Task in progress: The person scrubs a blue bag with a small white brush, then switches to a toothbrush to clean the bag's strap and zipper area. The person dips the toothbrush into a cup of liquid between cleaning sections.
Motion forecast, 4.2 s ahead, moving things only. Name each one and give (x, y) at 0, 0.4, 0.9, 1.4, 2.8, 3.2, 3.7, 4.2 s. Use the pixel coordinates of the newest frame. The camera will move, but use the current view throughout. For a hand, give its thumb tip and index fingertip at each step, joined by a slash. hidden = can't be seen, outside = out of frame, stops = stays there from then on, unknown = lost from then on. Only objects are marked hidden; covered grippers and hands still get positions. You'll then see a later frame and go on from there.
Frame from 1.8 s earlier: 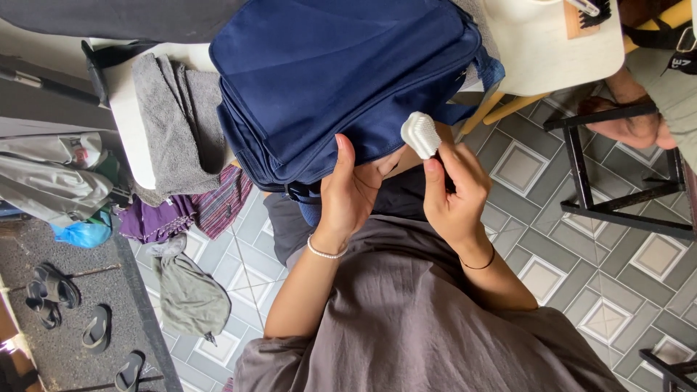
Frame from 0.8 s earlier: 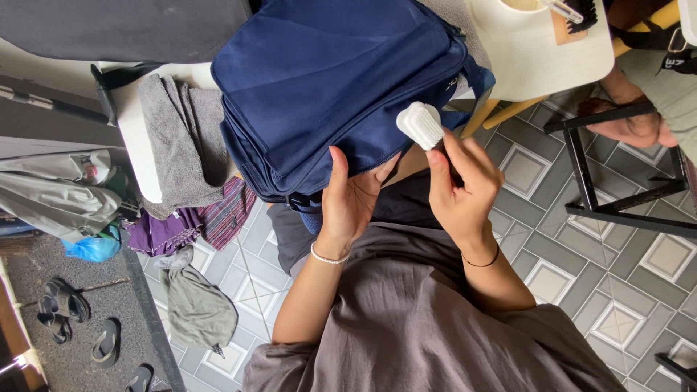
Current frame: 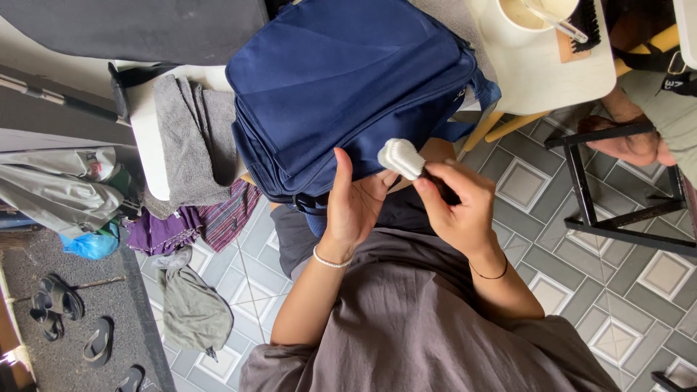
navy blue bag: (351, 96) (348, 96) (346, 97) (346, 98) (337, 102) (335, 102) stops
small white brush: (406, 162) (421, 154) (445, 102) (396, 159) (406, 117) (365, 182) (374, 174) (381, 167)
left hand: (343, 154)/(407, 149) (349, 160)/(401, 144) (330, 171)/(354, 159) (312, 186)/(360, 157) (324, 197)/(336, 165) (303, 191)/(326, 161) (289, 187)/(346, 162) (293, 182)/(332, 142)
right hand: (413, 173)/(421, 172) (428, 167)/(428, 173) (439, 132)/(424, 139) (406, 169)/(400, 184) (408, 139)/(400, 161) (376, 192)/(386, 205) (381, 189)/(396, 197) (390, 179)/(394, 193)

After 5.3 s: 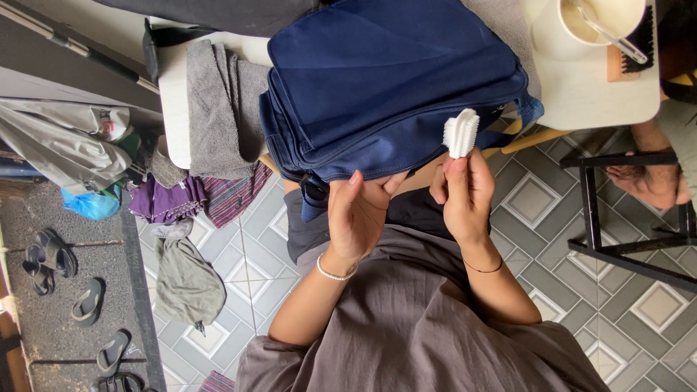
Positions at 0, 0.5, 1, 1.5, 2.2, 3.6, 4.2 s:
navy blue bag: (390, 85) (399, 88) (406, 88) (390, 93) (407, 87) (414, 83) (411, 82)
small white brush: (461, 137) (476, 146) (450, 159) (476, 138) (492, 120) (485, 116) (502, 103)
left hand: (364, 176)/(378, 149) (422, 131)/(442, 113) (391, 137)/(445, 125) (415, 167)/(422, 147) (432, 105)/(465, 89) (412, 109)/(471, 94) (413, 102)/(467, 88)
right hand: (466, 160)/(445, 177) (478, 160)/(458, 179) (459, 174)/(458, 191) (480, 152)/(463, 175) (498, 139)/(479, 157) (492, 131)/(485, 152) (510, 123)/(491, 139)

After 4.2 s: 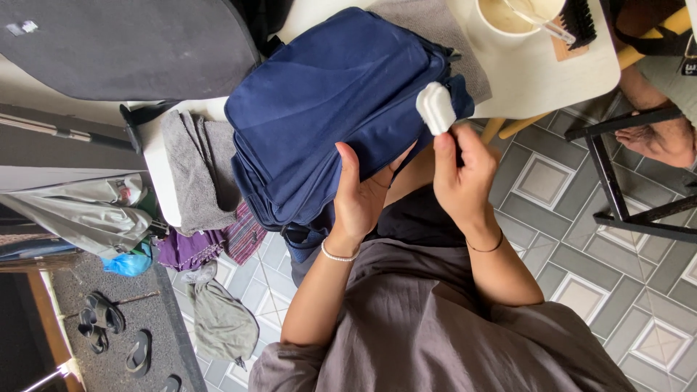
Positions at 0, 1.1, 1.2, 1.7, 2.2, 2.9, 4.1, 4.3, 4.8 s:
navy blue bag: (338, 118) (341, 116) (341, 120) (336, 116) (334, 117) (335, 120) (327, 126) (331, 127) (324, 129)
small white brush: (438, 113) (452, 114) (462, 104) (445, 114) (442, 111) (395, 147) (346, 205) (341, 215) (336, 216)
left hand: (340, 137)/(397, 108) (368, 148)/(429, 123) (373, 143)/(429, 116) (371, 144)/(423, 115) (333, 194)/(373, 150) (331, 193)/(378, 173) (298, 209)/(335, 188) (300, 210)/(342, 192) (286, 209)/(339, 196)
right hand: (448, 132)/(439, 148) (458, 133)/(442, 157) (467, 125)/(449, 149) (452, 132)/(448, 152) (451, 128)/(448, 149) (405, 159)/(409, 176) (357, 216)/(373, 217) (351, 224)/(369, 226) (347, 226)/(364, 223)

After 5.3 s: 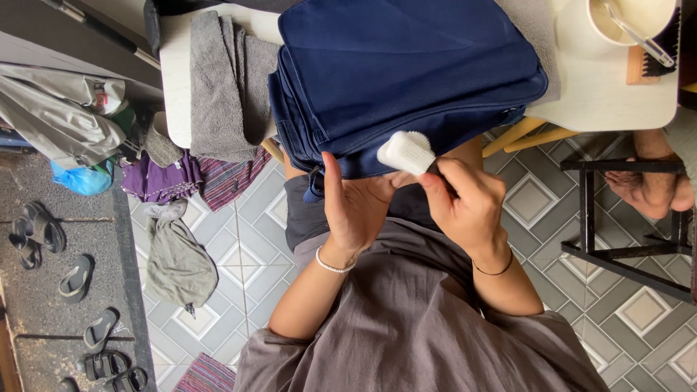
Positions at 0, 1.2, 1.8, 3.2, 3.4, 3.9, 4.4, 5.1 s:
navy blue bag: (405, 78) (405, 78) (406, 75) (394, 73) (389, 78) (397, 73) (394, 74) (389, 81)
small white brush: (411, 156) (413, 163) (420, 155) (423, 125) (419, 135) (385, 152) (367, 162) (412, 150)
left hand: (328, 160)/(408, 157) (319, 147)/(381, 117) (326, 154)/(377, 120) (320, 159)/(360, 123) (314, 157)/(357, 134) (325, 160)/(379, 134) (295, 179)/(375, 148) (288, 177)/(371, 132)
right hand: (426, 172)/(433, 176) (425, 173)/(433, 185) (432, 169)/(439, 178) (429, 140)/(435, 154) (430, 151)/(437, 165) (400, 170)/(422, 165) (385, 177)/(404, 172) (429, 166)/(441, 171)

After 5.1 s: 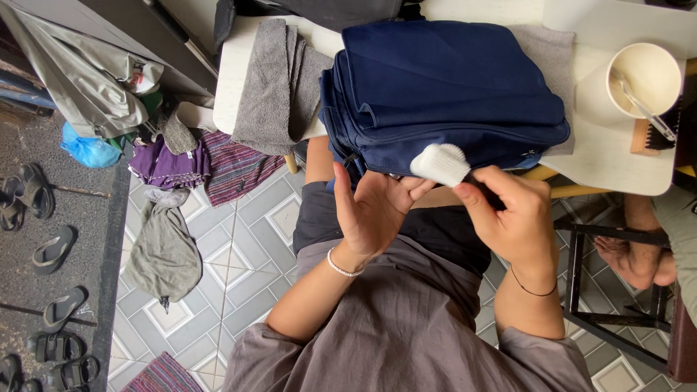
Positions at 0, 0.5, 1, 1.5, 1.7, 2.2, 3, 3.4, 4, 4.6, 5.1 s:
navy blue bag: (442, 100) (446, 98) (447, 97) (448, 95) (449, 99) (452, 102) (457, 99) (459, 95) (452, 100) (444, 104) (443, 104)
small white brush: (445, 167) (445, 167) (454, 162) (474, 157) (488, 158) (456, 182) (503, 172) (472, 176) (471, 173) (495, 143) (488, 149)
left hand: (332, 168)/(415, 142) (352, 169)/(414, 134) (359, 164)/(417, 129) (371, 170)/(409, 132) (417, 169)/(434, 144) (426, 169)/(457, 167) (420, 152)/(463, 138) (421, 155)/(472, 150) (410, 150)/(470, 152) (380, 159)/(417, 152) (375, 143)/(350, 127)
right hand: (460, 183)/(469, 190) (458, 181)/(471, 192) (466, 177)/(473, 188) (483, 172)/(485, 188) (494, 172)/(479, 191) (460, 195)/(471, 210) (509, 187)/(497, 205) (480, 188)/(481, 206) (478, 185)/(479, 207) (501, 158)/(506, 183) (496, 165)/(496, 188)

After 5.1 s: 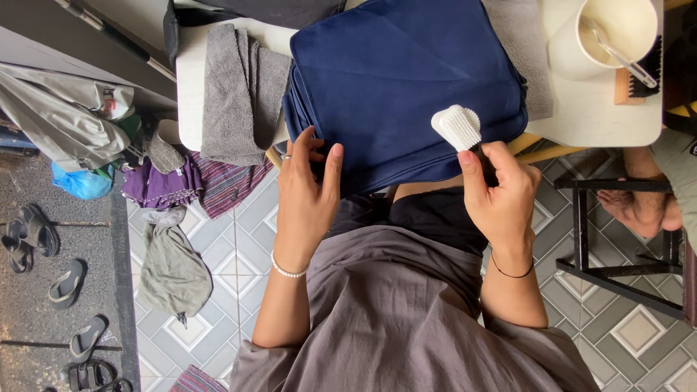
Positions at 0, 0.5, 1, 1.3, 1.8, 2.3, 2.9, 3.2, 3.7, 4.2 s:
small white brush: (460, 131) (468, 119) (413, 148) (395, 159) (363, 162) (380, 157) (385, 154) (400, 156) (468, 129) (481, 126)
left hand: (339, 146)/(313, 131) (359, 160)/(348, 131) (334, 111)/(345, 124) (333, 105)/(342, 114) (335, 90)/(309, 122) (341, 89)/(307, 123) (347, 91)/(308, 121) stops
right hand: (470, 147)/(474, 170) (473, 136)/(463, 153) (425, 167)/(437, 163) (405, 174)/(417, 165) (377, 154)/(386, 146) (398, 149)/(398, 140) (402, 150)/(402, 143) (418, 153)/(418, 146) (486, 129)/(488, 117) (501, 123)/(502, 118)

